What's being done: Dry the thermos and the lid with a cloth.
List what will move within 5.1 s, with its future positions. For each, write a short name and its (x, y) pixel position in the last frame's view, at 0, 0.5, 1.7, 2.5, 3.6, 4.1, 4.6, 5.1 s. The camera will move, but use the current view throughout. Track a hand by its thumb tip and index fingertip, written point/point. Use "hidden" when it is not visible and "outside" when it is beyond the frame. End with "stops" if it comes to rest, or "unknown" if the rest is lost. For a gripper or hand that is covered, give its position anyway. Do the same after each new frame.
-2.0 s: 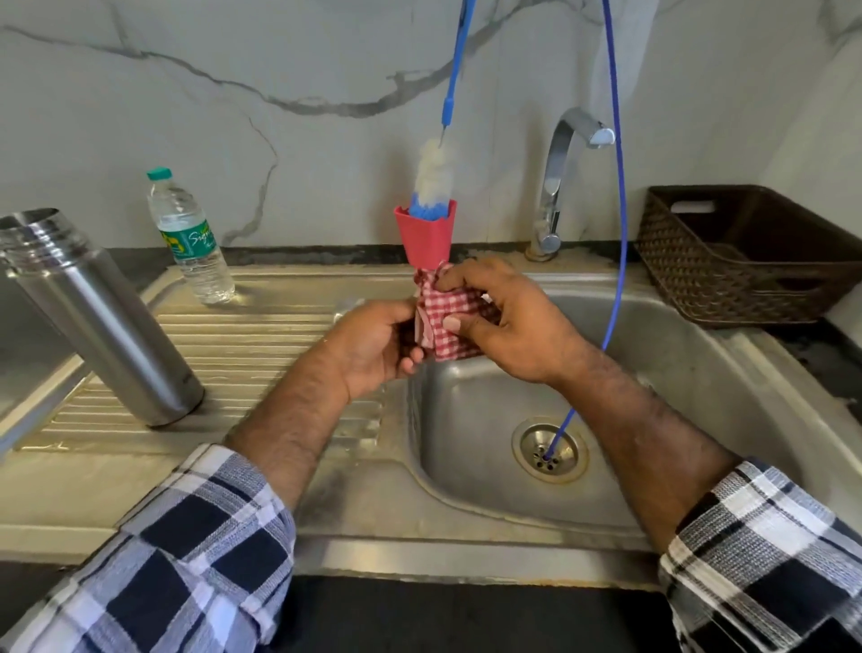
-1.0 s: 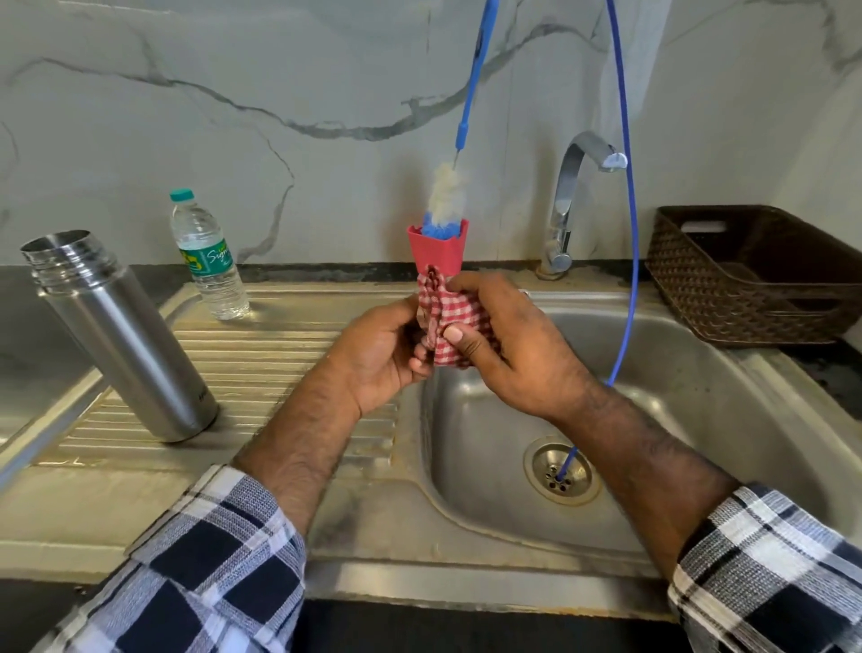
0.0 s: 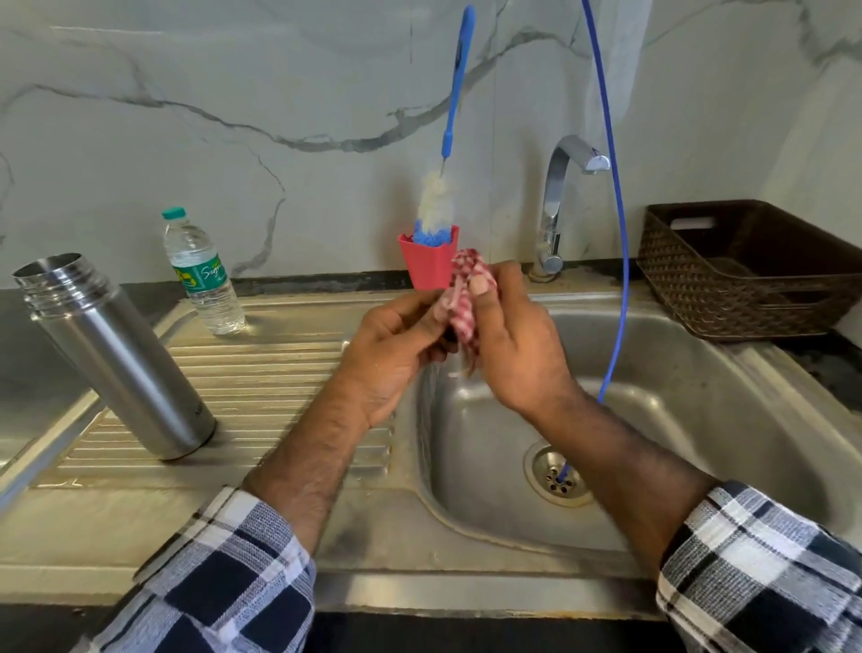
red checkered cloth: (465, 299) (463, 368) (461, 321) (465, 326) (532, 379) (451, 306) (531, 354) (461, 305)
black thermos stopper: (453, 337) (430, 324) (424, 308) (438, 346) (502, 375) (500, 362) (498, 348) (428, 324)
left hand: (448, 312)/(461, 304) (421, 314)/(447, 329) (438, 322)/(440, 311) (466, 350)/(469, 341) (485, 380)/(499, 344) (444, 323)/(462, 311) (485, 356)/(489, 318) (456, 320)/(456, 329)
right hand: (476, 280)/(474, 286) (455, 360)/(462, 318) (474, 313)/(468, 284) (481, 293)/(461, 322) (483, 347)/(472, 364) (436, 309)/(451, 273) (484, 301)/(467, 328) (471, 288)/(467, 284)

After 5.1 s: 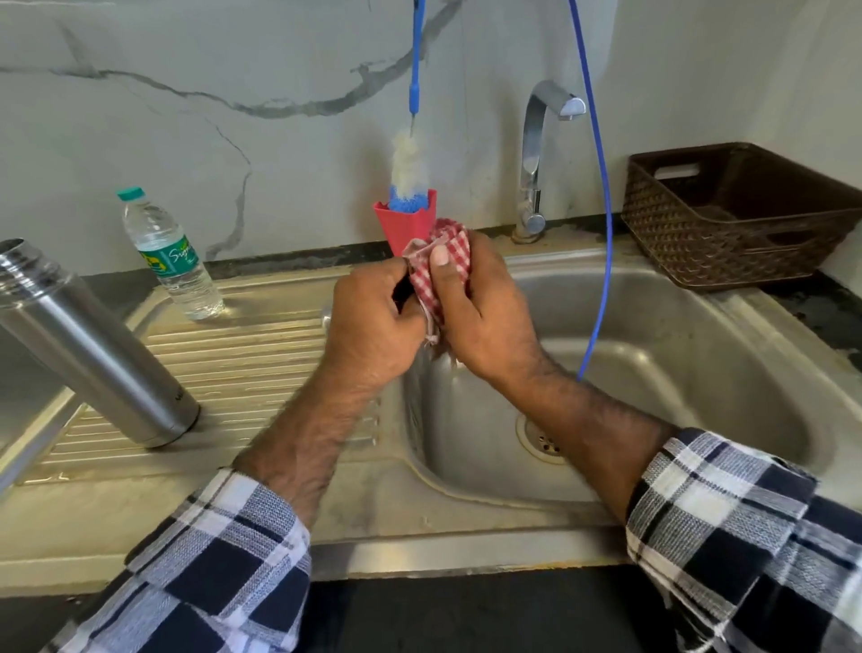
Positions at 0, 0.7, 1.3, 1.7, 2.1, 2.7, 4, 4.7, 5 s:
red checkered cloth: (436, 269) (470, 307) (462, 265) (462, 271) (453, 303) (377, 300) (433, 267) (386, 269) (383, 264)
black thermos stopper: (403, 291) (437, 296) (403, 266) (414, 268) (396, 278) (253, 352) stops
steel thermos cup lid: (334, 322) (334, 322) (334, 322) (334, 322) (334, 322) (334, 322) (399, 284) (394, 314) (393, 303)
left hand: (431, 285)/(433, 295) (457, 312)/(432, 255) (402, 263)/(422, 270) (406, 262)/(432, 270) (383, 267)/(406, 282) (281, 347)/(245, 342) (429, 320)/(401, 260) (386, 308)/(362, 272) (390, 298)/(374, 268)
right hand: (444, 250)/(442, 247) (472, 238)/(445, 269) (475, 242)/(462, 233) (461, 254)/(453, 252) (437, 286)/(439, 275) (363, 267)/(365, 269) (441, 238)/(423, 245) (396, 253)/(392, 241) (400, 250)/(383, 248)

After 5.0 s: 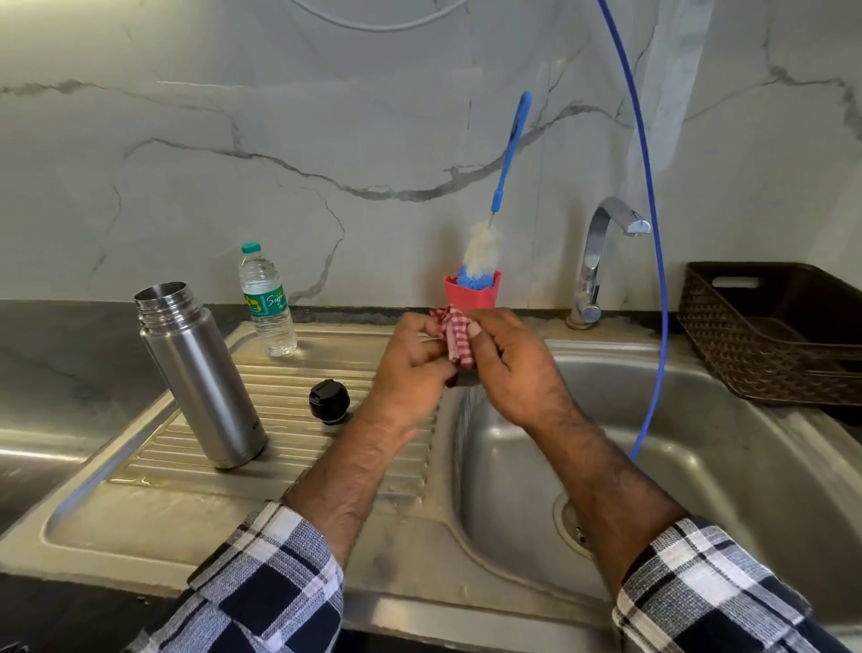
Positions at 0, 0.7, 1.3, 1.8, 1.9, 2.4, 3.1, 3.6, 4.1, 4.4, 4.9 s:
red checkered cloth: (455, 337) (444, 325) (519, 349) (516, 366) (519, 363) (457, 339) (500, 343) (535, 392) (468, 347) (532, 376) (497, 311)
steel thermos cup lid: (462, 373) (444, 360) (492, 353) (496, 348) (499, 346) (488, 348) (474, 350) (512, 370) (469, 385) (515, 363) (478, 326)
left hand: (456, 366)/(446, 338) (433, 349)/(417, 329) (474, 349)/(488, 349) (469, 345)/(480, 347) (472, 343)/(480, 342) (444, 353)/(455, 350) (459, 344)/(476, 348) (486, 377)/(496, 372) (460, 369)/(477, 364) (485, 369)/(495, 352) (466, 350)/(481, 334)
right hand: (474, 327)/(457, 322) (465, 317)/(451, 309) (527, 315)/(496, 323) (511, 317)/(466, 336) (517, 320)/(469, 336) (472, 331)/(462, 316) (507, 314)/(487, 326) (506, 339)/(471, 362) (477, 338)/(475, 343) (525, 322)/(487, 341) (516, 304)/(487, 308)

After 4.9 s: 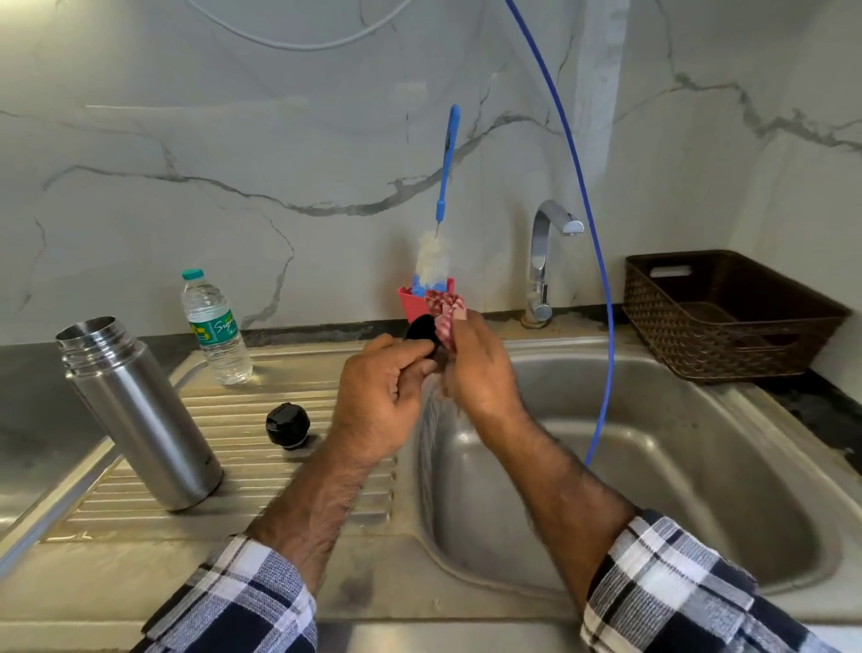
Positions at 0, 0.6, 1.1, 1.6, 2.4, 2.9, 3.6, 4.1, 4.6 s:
red checkered cloth: (446, 318) (458, 340) (453, 364) (485, 334) (440, 368) (433, 367) (456, 386) (435, 367) (440, 377)
steel thermos cup lid: (426, 335) (452, 360) (425, 352) (400, 370) (394, 376) (389, 376) (411, 372) (397, 375) (401, 371)
left hand: (418, 360)/(431, 342) (443, 375)/(453, 357) (402, 344)/(415, 349) (391, 342)/(413, 360) (413, 374)/(411, 364) (408, 368)/(403, 367) (431, 401)/(424, 349) (412, 356)/(424, 368) (419, 384)/(421, 350)
right hand: (463, 309)/(436, 316) (474, 315)/(451, 335) (452, 319)/(452, 329) (493, 308)/(487, 309) (435, 377)/(431, 347) (422, 397)/(417, 352) (439, 381)/(442, 372) (430, 377)/(426, 366) (421, 372)/(423, 393)

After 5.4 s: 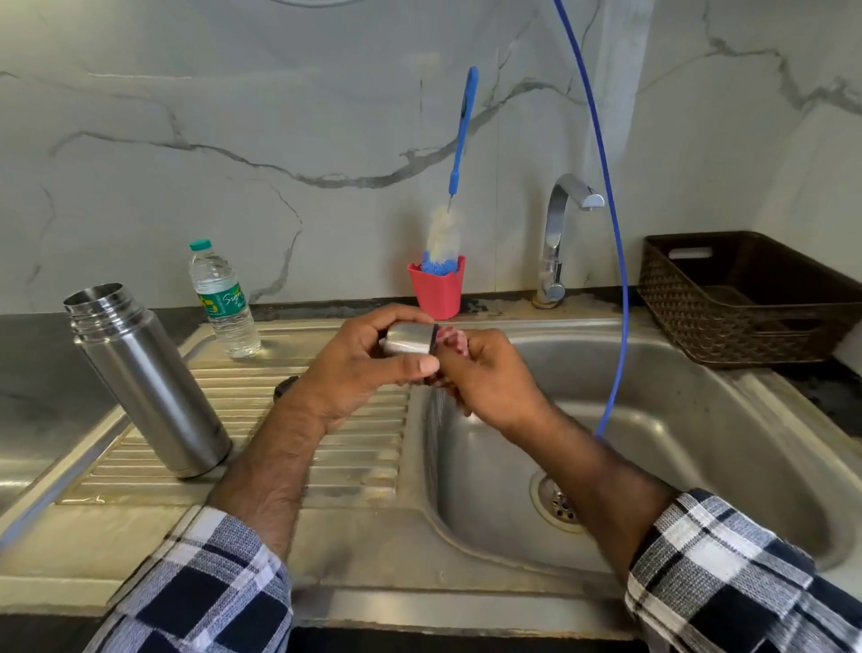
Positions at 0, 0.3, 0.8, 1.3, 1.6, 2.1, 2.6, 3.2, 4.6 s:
red checkered cloth: (453, 350) (471, 344) (465, 370) (462, 306) (441, 286) (504, 361) (477, 331) (461, 360) (485, 346)
steel thermos cup lid: (409, 345) (426, 341) (416, 356) (409, 318) (433, 328) (474, 334) (424, 320) (388, 365) (385, 375)
left hand: (438, 366)/(434, 328) (458, 371)/(447, 320) (440, 388)/(434, 330) (398, 312)/(383, 310) (425, 328)/(429, 332) (455, 344)/(452, 343) (428, 344)/(421, 346) (376, 346)/(373, 361) (391, 375)/(370, 343)
right hand: (435, 342)/(429, 365) (448, 340)/(450, 363) (439, 352)/(429, 378) (447, 336)/(474, 291) (459, 293)/(449, 262) (480, 308)/(442, 334) (493, 298)/(471, 304) (475, 328)/(453, 339) (499, 309)/(477, 325)

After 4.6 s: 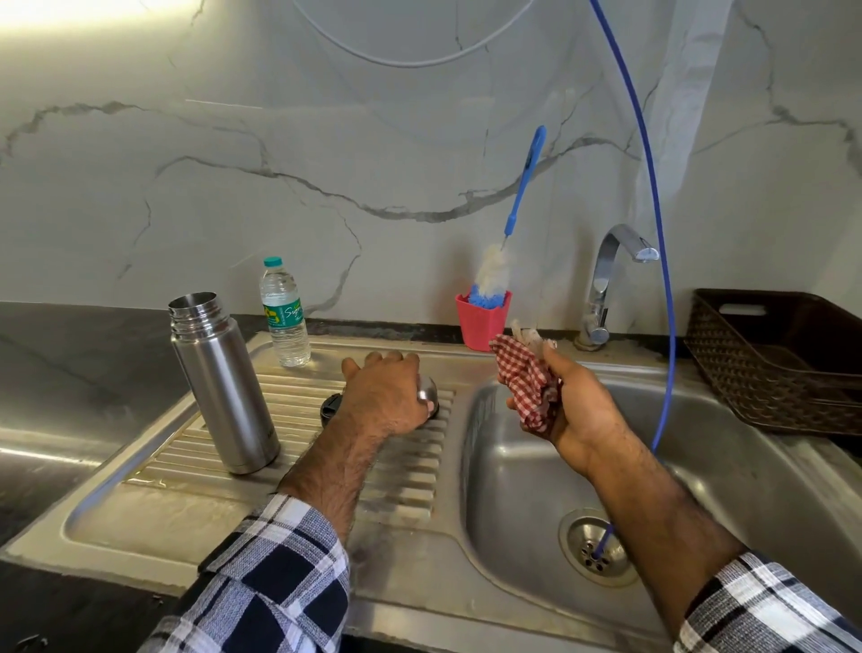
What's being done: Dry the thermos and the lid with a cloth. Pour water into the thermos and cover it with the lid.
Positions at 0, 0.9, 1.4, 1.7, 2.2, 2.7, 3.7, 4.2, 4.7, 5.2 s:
red checkered cloth: (527, 380) (522, 399) (756, 313) (852, 300) (812, 349) stops
plastic water bottle with green label: (284, 314) (284, 314) (284, 314) (284, 314) (284, 314) (284, 314) (284, 314) (301, 301) (402, 280) (436, 372)
left hand: (432, 398)/(414, 365) (511, 402)/(501, 382) (688, 315)/(679, 293) (815, 272)/(787, 281) (765, 309)/(738, 285) (693, 322)/(660, 323) (330, 296)/(252, 291) (318, 294)/(281, 289) (426, 255)/(396, 252) (470, 360)/(436, 331)
right hand: (544, 345)/(521, 358) (522, 347)/(518, 340) (766, 265)/(753, 253) (858, 255)/(852, 242) (815, 303)/(810, 289) (749, 306)/(746, 304) (399, 299)/(400, 298) (408, 301)/(412, 300) (437, 177)/(443, 189) (415, 288)/(447, 286)

